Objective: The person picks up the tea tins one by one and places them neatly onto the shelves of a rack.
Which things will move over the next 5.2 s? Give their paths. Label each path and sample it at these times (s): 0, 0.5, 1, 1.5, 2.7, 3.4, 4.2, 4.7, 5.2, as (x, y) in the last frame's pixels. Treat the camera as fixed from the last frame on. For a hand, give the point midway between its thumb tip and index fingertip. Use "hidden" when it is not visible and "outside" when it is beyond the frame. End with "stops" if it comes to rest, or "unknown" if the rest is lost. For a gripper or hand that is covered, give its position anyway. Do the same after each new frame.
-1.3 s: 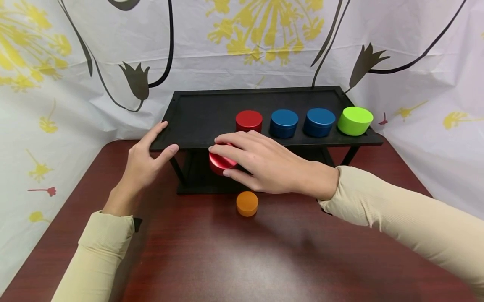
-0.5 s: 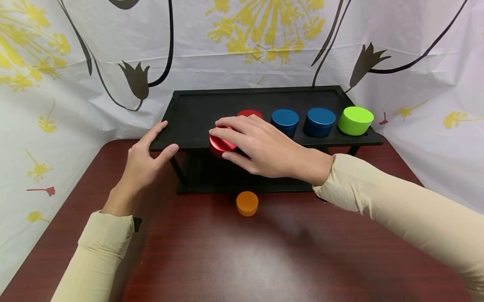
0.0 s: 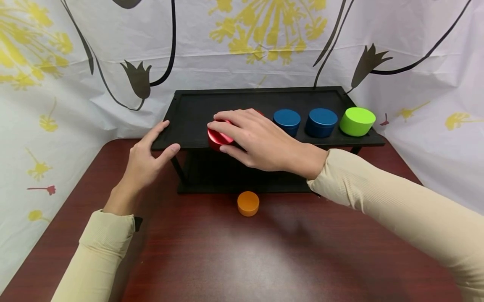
red round tea tin: (221, 136) (219, 128) (214, 125) stops
right hand: (220, 139) (216, 132) (212, 127) (211, 126) (216, 127) (217, 155) (225, 179) (230, 187) (236, 198)

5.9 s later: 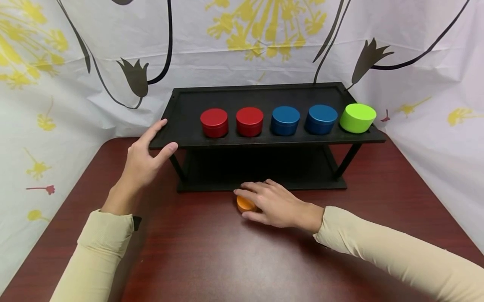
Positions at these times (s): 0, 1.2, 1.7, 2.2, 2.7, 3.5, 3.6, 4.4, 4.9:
orange round tea tin: (247, 202) (244, 205) (238, 204) (230, 203) (222, 200) (208, 189) (206, 187) (187, 177) (184, 165)
right hand: (243, 204) (242, 207) (237, 207) (228, 208) (220, 205) (206, 194) (205, 192) (187, 181) (182, 170)

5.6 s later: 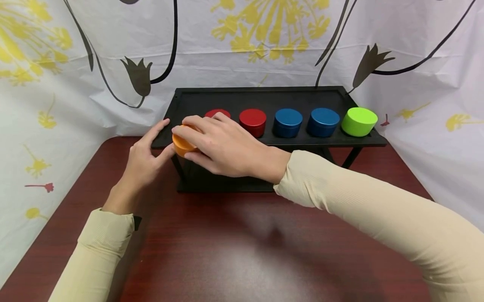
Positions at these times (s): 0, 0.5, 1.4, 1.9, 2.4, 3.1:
orange round tea tin: (185, 142) (184, 130) (180, 125) stops
right hand: (184, 145) (181, 131) (177, 125) stops

